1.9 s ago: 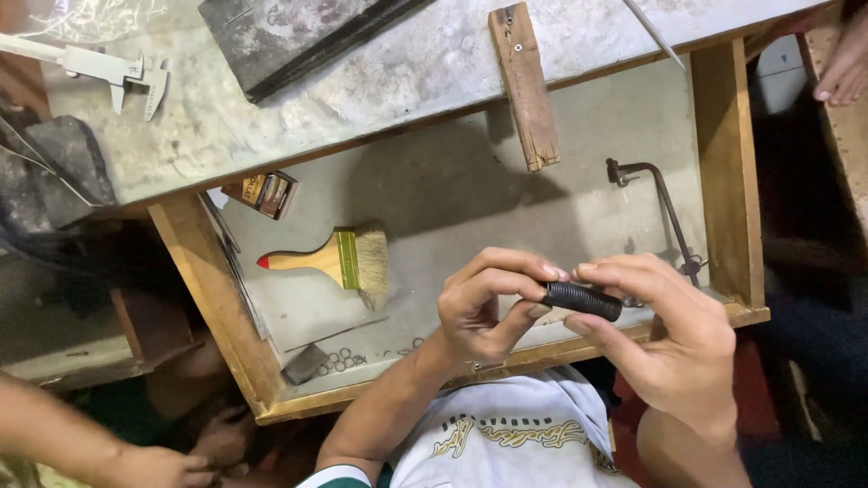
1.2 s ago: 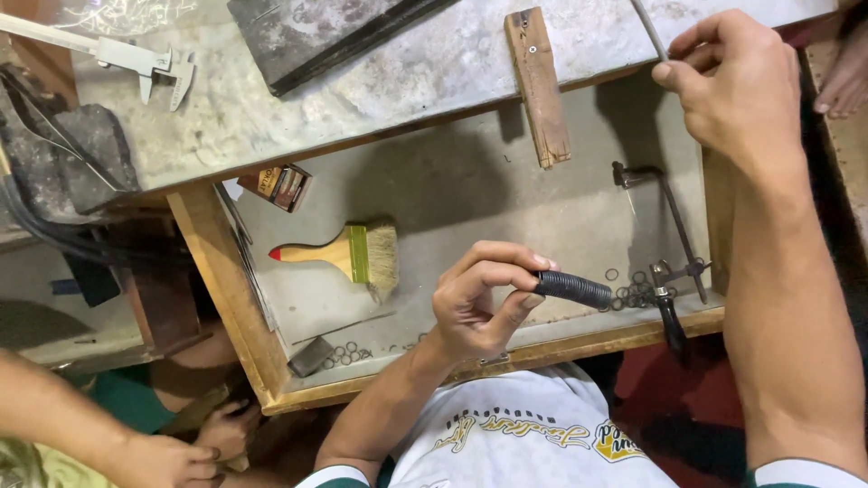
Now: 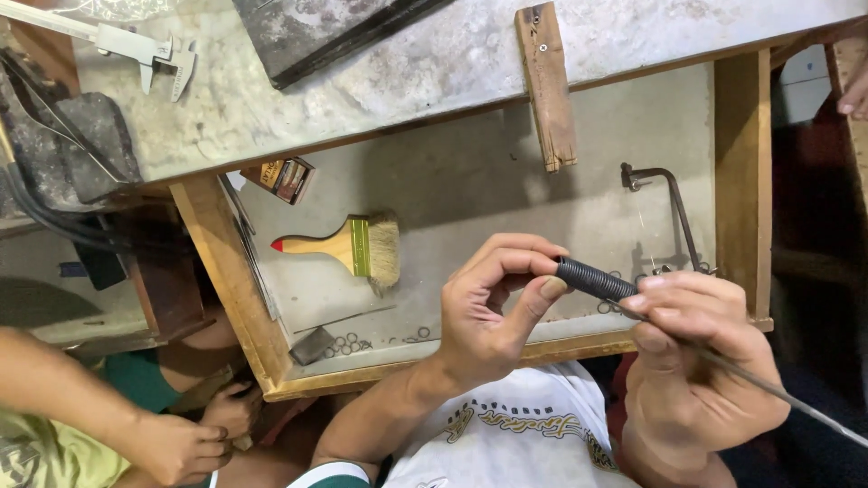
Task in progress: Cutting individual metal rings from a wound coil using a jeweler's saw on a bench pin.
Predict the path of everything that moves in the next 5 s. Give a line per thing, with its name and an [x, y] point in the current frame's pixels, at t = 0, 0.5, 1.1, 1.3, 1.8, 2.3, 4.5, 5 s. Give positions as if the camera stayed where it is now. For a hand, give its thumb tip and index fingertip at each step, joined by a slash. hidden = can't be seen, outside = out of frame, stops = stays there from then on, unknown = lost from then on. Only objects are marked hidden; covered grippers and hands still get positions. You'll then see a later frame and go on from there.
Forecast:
dark wound wire coil: [594, 281] [591, 279] [591, 284] [592, 287] [593, 288] [595, 287] [562, 302] [557, 326]
thin pointed metal rod: [746, 375] [715, 386] [710, 395] [712, 396] [716, 399] [721, 397] hidden [662, 31]
left hand: [557, 283]/[557, 272] [559, 289]/[558, 277] [559, 295]/[561, 283] [562, 298]/[561, 286] [562, 299]/[561, 286] [567, 300]/[565, 287] [526, 290]/[529, 282] [532, 310]/[542, 308]
right hand: [648, 320]/[663, 321] [609, 312]/[629, 321] [606, 314]/[630, 327] stops

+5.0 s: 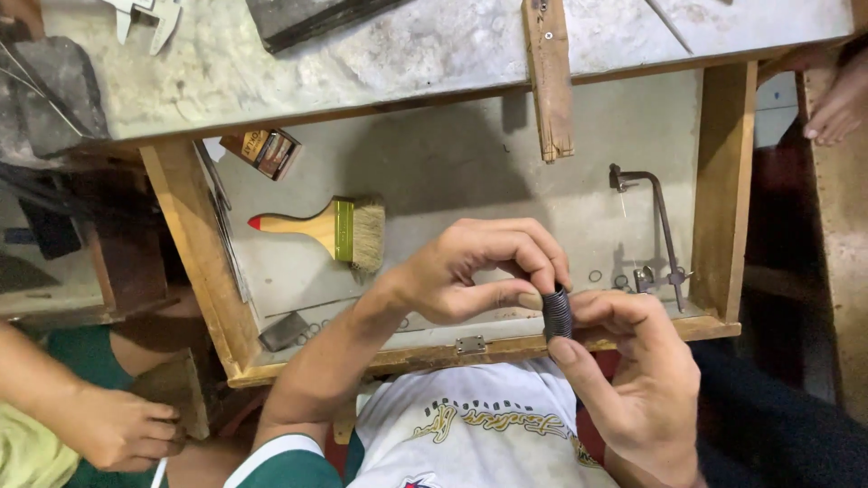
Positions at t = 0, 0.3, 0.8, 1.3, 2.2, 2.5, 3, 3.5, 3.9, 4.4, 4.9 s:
dark wound wire coil: [557, 314] [552, 329] [552, 325] [550, 323] [552, 293] [552, 291] [566, 259] [570, 233] [553, 195] [547, 176] [545, 176]
left hand: [537, 295]/[545, 294] [536, 307]/[548, 308] [536, 304]/[546, 304] [536, 300]/[545, 301] [546, 270]/[554, 273] [546, 269]/[554, 272] [472, 95]/[464, 94] [554, 219]/[555, 205] [547, 193]/[543, 187] [537, 175]/[542, 156] [533, 183]/[539, 153]
right hand: [562, 341]/[585, 315] [551, 350]/[577, 328] [551, 349]/[575, 330] [549, 344]/[574, 328] [560, 302]/[578, 291] [561, 302]/[578, 290] [570, 272]/[586, 253] [581, 228]/[580, 206] [540, 220]/[583, 194] [542, 184]/[570, 177] [543, 176]/[569, 171]

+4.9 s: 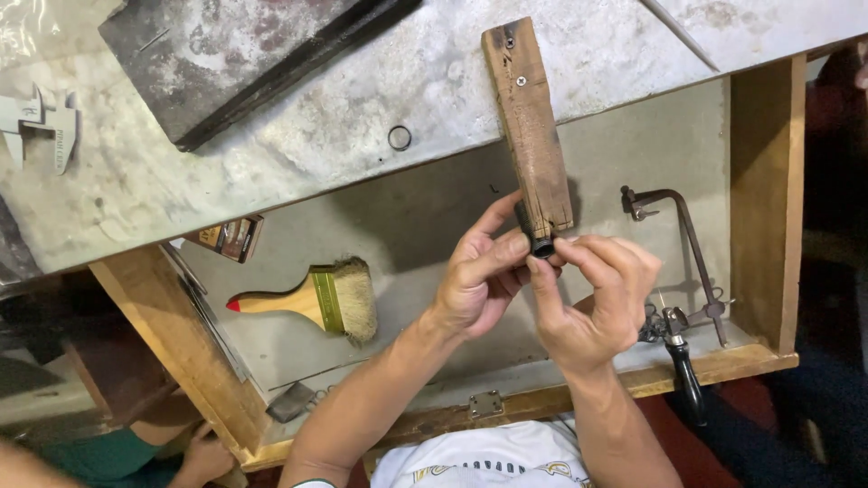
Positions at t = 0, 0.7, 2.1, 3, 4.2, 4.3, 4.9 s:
dark wound wire coil: [536, 237] [536, 240] [533, 234] [527, 228] stops
jeweler's saw: [681, 281] [681, 281] [681, 281] [679, 281] [600, 220] [601, 218] [545, 253]
left hand: [523, 241]/[527, 196] [523, 240]/[529, 210] [527, 232]/[525, 203] [529, 245]/[520, 186] [530, 236]/[522, 180] stops
right hand: [532, 248]/[562, 239] [532, 247]/[560, 239] [533, 243]/[560, 235] [664, 349]/[697, 355] [587, 280]/[585, 257] [580, 284]/[580, 259] [556, 330]/[571, 301]

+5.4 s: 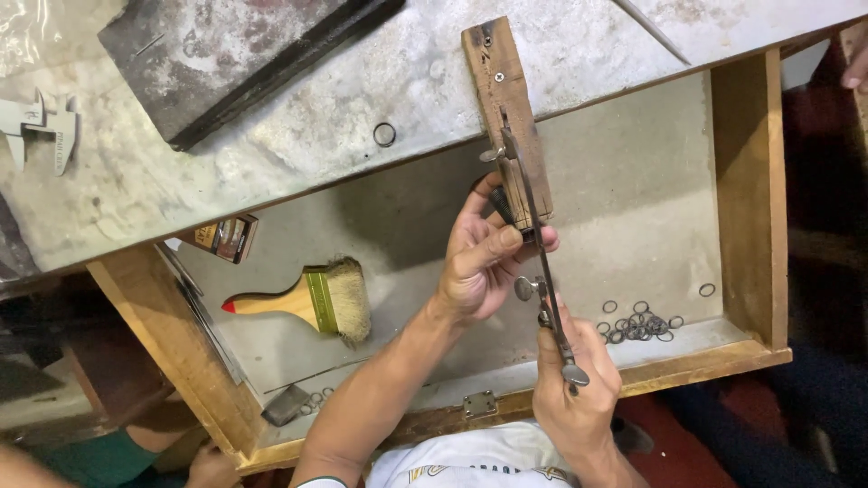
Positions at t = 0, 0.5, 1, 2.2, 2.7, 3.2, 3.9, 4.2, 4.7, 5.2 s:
jeweler's saw: [537, 244] [538, 237] [543, 230] [545, 257] [548, 273] [539, 239] [545, 254] [546, 268] [545, 259] [544, 308]
left hand: [518, 236]/[507, 177] [519, 234]/[507, 177] [518, 232]/[504, 176] [515, 231]/[500, 175] [517, 232]/[503, 175] [517, 231]/[503, 175] [516, 230]/[502, 174] [516, 229]/[502, 172] [516, 231]/[502, 173] [526, 293]/[490, 203]
right hand: [547, 337]/[557, 300] [546, 340]/[557, 300] [540, 325]/[554, 283] [539, 335]/[550, 294] [547, 350]/[556, 310] [537, 321]/[550, 280] [543, 334]/[554, 294] [546, 343]/[557, 304] [544, 344]/[559, 306] [541, 375]/[555, 348]

